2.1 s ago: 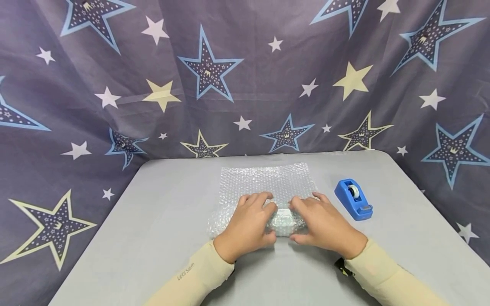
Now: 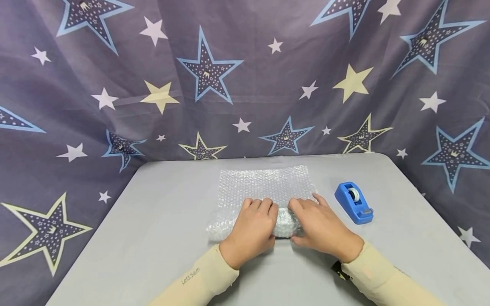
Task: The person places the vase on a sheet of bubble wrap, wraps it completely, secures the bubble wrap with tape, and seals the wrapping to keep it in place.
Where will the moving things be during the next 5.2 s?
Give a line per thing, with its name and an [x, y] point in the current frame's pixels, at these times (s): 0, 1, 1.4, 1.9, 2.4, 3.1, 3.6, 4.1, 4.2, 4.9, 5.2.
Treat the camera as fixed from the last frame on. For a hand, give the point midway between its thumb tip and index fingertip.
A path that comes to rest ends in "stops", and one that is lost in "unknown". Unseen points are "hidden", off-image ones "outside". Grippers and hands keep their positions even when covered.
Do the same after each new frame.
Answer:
pale green vase: [282, 223] [281, 220] [281, 220] [281, 220] [281, 223] [282, 232] stops
left hand: [265, 220] [266, 218] [266, 216] [266, 216] [266, 222] [267, 230] [267, 235] stops
right hand: [286, 225] [283, 220] [283, 218] [283, 217] [284, 221] [286, 230] [289, 234] [286, 232] stops

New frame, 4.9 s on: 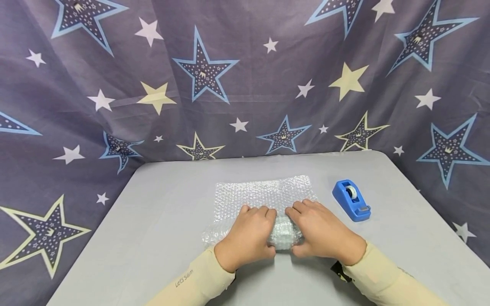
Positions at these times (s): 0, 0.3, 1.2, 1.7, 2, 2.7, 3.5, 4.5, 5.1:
clear bubble wrap sheet: [265, 204] [265, 204] [265, 205] [265, 204] [265, 204] [266, 204] [269, 201] [273, 201] [275, 201]
pale green vase: [281, 232] [281, 232] [281, 231] [280, 231] [280, 230] [281, 229] [280, 227] [279, 223] [279, 221]
left hand: [264, 233] [265, 233] [266, 233] [265, 232] [265, 231] [267, 227] [265, 224] stops
right hand: [283, 228] [283, 228] [282, 227] [279, 230] [279, 230] [279, 226] [279, 222] [277, 220] [276, 218]

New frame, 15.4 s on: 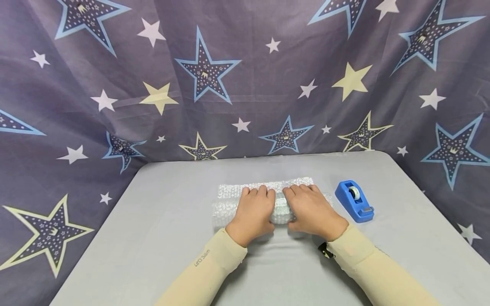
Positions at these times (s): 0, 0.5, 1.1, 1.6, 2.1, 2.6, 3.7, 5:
pale green vase: [280, 211] [281, 219] [280, 221] [280, 220] [280, 217] [280, 216] stops
left hand: [263, 211] [264, 219] [265, 222] [265, 222] [265, 220] [264, 218] [266, 215] [267, 213]
right hand: [281, 208] [282, 218] [282, 218] [280, 218] [279, 217] [280, 215] [278, 210] [279, 208]

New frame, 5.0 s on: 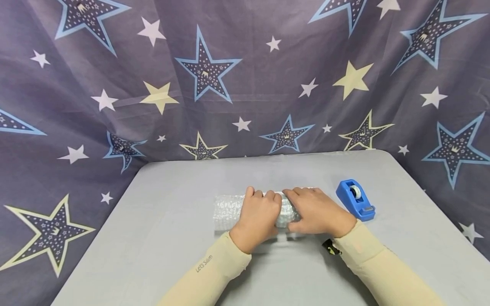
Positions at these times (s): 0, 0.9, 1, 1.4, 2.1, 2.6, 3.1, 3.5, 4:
left hand: [268, 212] [267, 216] [267, 216] [266, 215] [264, 214] [264, 214] [265, 213] [264, 215] [265, 222]
right hand: [279, 207] [281, 212] [281, 212] [281, 211] [280, 211] [280, 212] [281, 212] [281, 214] [283, 219]

